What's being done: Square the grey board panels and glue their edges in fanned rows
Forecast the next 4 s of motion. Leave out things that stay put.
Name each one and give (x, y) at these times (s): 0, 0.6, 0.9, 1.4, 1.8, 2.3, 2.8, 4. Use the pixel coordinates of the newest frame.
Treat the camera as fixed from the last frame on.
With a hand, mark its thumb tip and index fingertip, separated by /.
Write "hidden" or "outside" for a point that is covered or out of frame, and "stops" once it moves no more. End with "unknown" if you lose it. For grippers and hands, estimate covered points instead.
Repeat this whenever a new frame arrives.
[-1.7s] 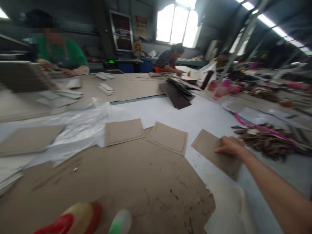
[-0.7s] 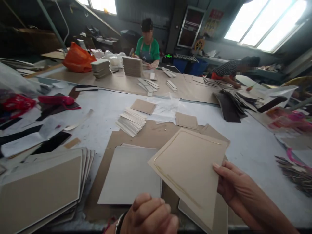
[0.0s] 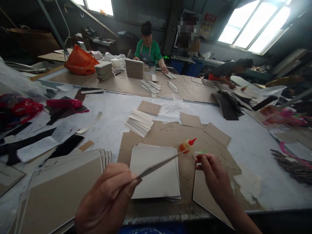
brown card panel: (160, 164) (155, 172) (153, 172) stops
left hand: (136, 180)/(137, 180) (133, 166)/(130, 168) (131, 167)/(131, 169) (133, 167)/(132, 170) (132, 166)/(132, 169) (133, 168)/(131, 170) stops
right hand: (202, 157)/(196, 157) (180, 175)/(182, 181) (176, 177)/(178, 183) (176, 178)/(178, 184) stops

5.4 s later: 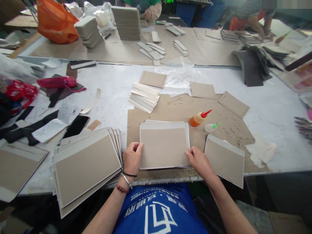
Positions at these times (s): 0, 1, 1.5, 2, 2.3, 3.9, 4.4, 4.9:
brown card panel: (163, 148) (164, 148) (164, 148) (164, 149) (164, 149) (163, 146) (172, 151) (215, 161)
light grey board: (163, 126) (163, 126) (163, 126) (163, 126) (163, 126) (162, 141) (170, 147) (213, 157)
left hand: (142, 144)/(141, 146) (142, 146)/(141, 143) (145, 148)/(145, 139) (154, 155)/(159, 145) (155, 158)/(159, 147) (140, 151)/(140, 145) (155, 155)/(149, 149) (205, 158)/(196, 152)
right hand: (188, 152)/(189, 156) (187, 152)/(189, 156) (188, 153)/(189, 156) (188, 153)/(189, 156) (188, 153)/(189, 156) (189, 151)/(184, 142) (205, 154)/(201, 146) (243, 172)/(234, 166)

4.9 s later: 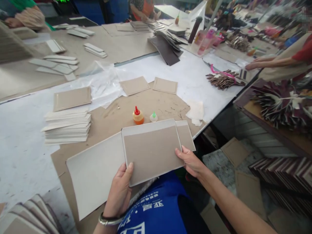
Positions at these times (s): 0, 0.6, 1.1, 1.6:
brown card panel: (153, 155) (160, 154) (160, 157) (158, 159)
light grey board: (152, 151) (159, 150) (159, 153) (157, 155)
left hand: (136, 163)/(136, 157) (146, 163)/(144, 156) (141, 165)/(142, 159) (138, 166)/(139, 160)
right hand: (175, 149)/(172, 146) (181, 148)/(177, 147) (181, 153)/(178, 151) (179, 156)/(178, 152)

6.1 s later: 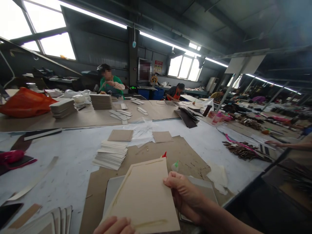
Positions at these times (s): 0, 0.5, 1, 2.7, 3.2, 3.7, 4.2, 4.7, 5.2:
brown card panel: (144, 197) (131, 205) (125, 220) (131, 203) (130, 206) (129, 210) (132, 207) stops
right hand: (164, 183)/(169, 182) (166, 174)/(162, 178) (161, 204)/(157, 210) (159, 205)/(157, 200) unknown

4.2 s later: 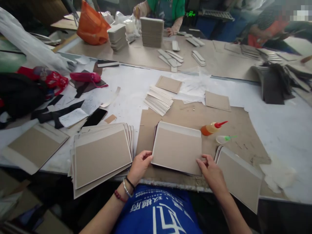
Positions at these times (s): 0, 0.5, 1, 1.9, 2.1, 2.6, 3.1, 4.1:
left hand: (154, 156)/(154, 154) (155, 157)/(153, 155) (157, 158)/(153, 155) (155, 157)/(153, 155) (155, 158)/(153, 155) (156, 158)/(153, 155) (153, 158)/(153, 149) (153, 160)/(161, 152)

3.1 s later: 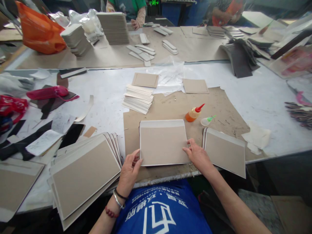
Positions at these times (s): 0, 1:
left hand: (141, 159)/(139, 150) (142, 161)/(148, 151)

